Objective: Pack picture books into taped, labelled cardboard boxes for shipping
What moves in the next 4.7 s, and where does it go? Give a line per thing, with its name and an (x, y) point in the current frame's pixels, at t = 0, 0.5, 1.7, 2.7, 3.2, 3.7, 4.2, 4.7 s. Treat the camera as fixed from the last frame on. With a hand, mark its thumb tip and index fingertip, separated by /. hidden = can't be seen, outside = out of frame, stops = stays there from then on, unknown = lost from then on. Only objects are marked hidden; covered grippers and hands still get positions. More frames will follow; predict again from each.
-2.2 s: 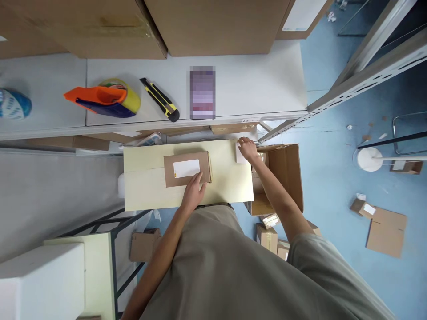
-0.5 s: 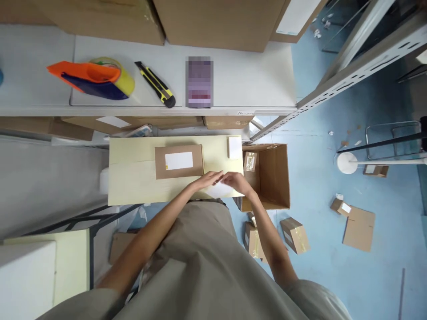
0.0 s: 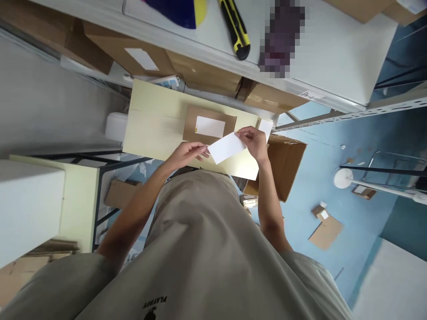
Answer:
white adhesive label: (226, 148) (200, 146) (156, 148) (182, 152) (189, 135) (197, 148) (182, 158) (207, 143)
left hand: (208, 149)/(210, 151) (176, 149)/(184, 150) (150, 152)/(156, 154) unknown
right hand: (236, 134)/(238, 134) (203, 130)/(211, 131) (140, 151)/(150, 153) (182, 157)/(186, 161) (180, 158)/(180, 157) (206, 137)/(203, 135) (190, 172)/(189, 171) (219, 142)/(219, 147)

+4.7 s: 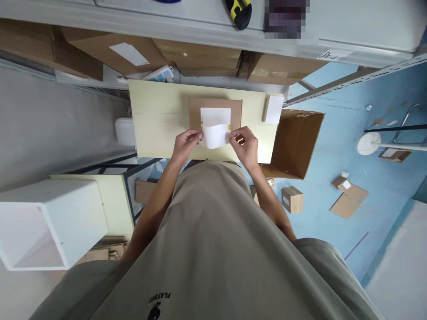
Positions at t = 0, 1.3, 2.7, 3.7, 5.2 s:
small taped cardboard box: (216, 116) (216, 116) (216, 116) (218, 122) (305, 166)
white adhesive label: (216, 135) (216, 118) (213, 117) (220, 109) (313, 164)
left hand: (203, 134)/(201, 134) (200, 118)/(201, 119) (217, 134)/(211, 116) (198, 144)/(187, 123) (298, 161)/(301, 153)
right hand: (229, 134)/(230, 138) (229, 115)/(231, 120) (218, 123)/(222, 109) (240, 140)/(251, 129) (306, 183)/(300, 180)

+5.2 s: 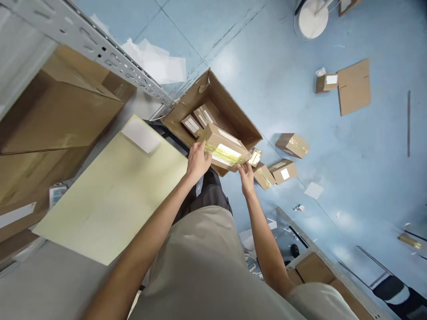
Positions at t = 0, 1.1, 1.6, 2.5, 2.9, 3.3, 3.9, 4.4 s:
small taped cardboard box: (224, 148) (191, 151) hidden hidden hidden hidden hidden hidden
left hand: (209, 154)/(207, 141) (168, 181)/(167, 170) outside/(76, 310) outside outside outside outside outside
right hand: (239, 164)/(241, 158) (197, 154)/(200, 151) (61, 314)/(67, 293) outside outside outside outside outside

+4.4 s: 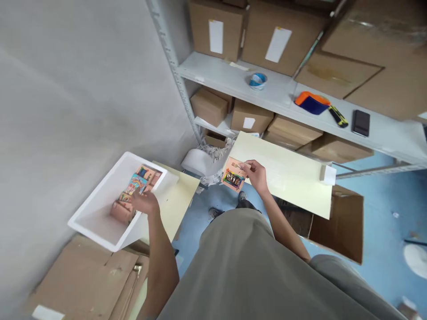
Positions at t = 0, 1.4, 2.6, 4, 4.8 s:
pink picture book: (234, 174) (293, 158) (291, 155) (297, 162) (304, 163)
left hand: (146, 193)/(141, 187) (296, 159)/(287, 159) (299, 159)/(292, 160) (294, 163)/(284, 158) (307, 168)/(310, 162)
right hand: (241, 165)/(244, 167) (314, 156)/(308, 159) (320, 160)/(311, 155) (317, 162)/(305, 162) (311, 162)/(302, 163)

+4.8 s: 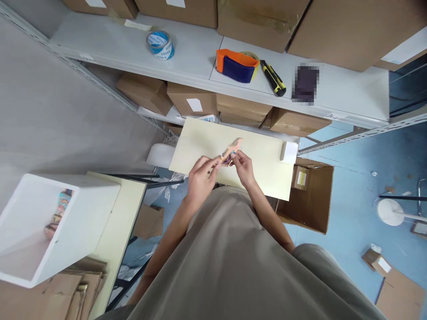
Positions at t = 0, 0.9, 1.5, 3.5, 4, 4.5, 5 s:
pink picture book: (228, 155) (218, 158) (217, 159) (193, 128) stops
translucent white foam wrapping sheet: hidden hidden hidden (201, 156) (226, 154) (235, 164) (227, 163)
left hand: (218, 165)/(223, 157) (204, 160)/(208, 157) (204, 154)/(208, 155) unknown
right hand: (231, 154)/(227, 154) (233, 157)/(228, 154) (231, 151)/(224, 163) (237, 160)/(238, 163) (268, 166)/(267, 170) (277, 179)/(279, 180) (236, 166)/(237, 162)

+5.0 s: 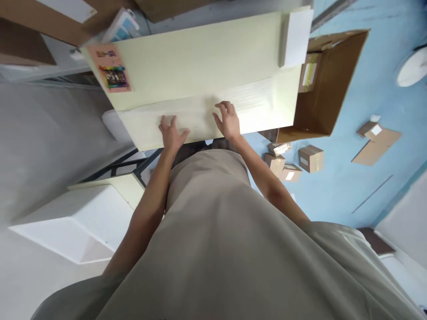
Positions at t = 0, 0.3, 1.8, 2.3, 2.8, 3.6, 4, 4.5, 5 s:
pink picture book: (110, 68) (110, 68) (110, 68) (115, 69) (123, 72) (245, 100) (245, 101) (243, 99) (243, 103)
translucent white foam wrapping sheet: (199, 116) (196, 113) (194, 110) (196, 108) (196, 108) (196, 108) (191, 107) (184, 113) (184, 115)
left hand: (190, 132)/(178, 117) (161, 118)/(160, 112) (119, 109)/(124, 106) (123, 80)/(99, 71) (130, 78)/(113, 73) (246, 103)/(241, 107) (243, 106)/(238, 109) (242, 103)/(237, 103) (246, 98)/(237, 98)
right hand: (213, 115)/(213, 105) (161, 117)/(154, 106) (222, 114)/(242, 98) (224, 113)/(244, 101) (223, 113)/(241, 103) (257, 100)/(255, 107) (268, 98)/(268, 102) (247, 105)/(244, 106) (259, 97)/(259, 97)

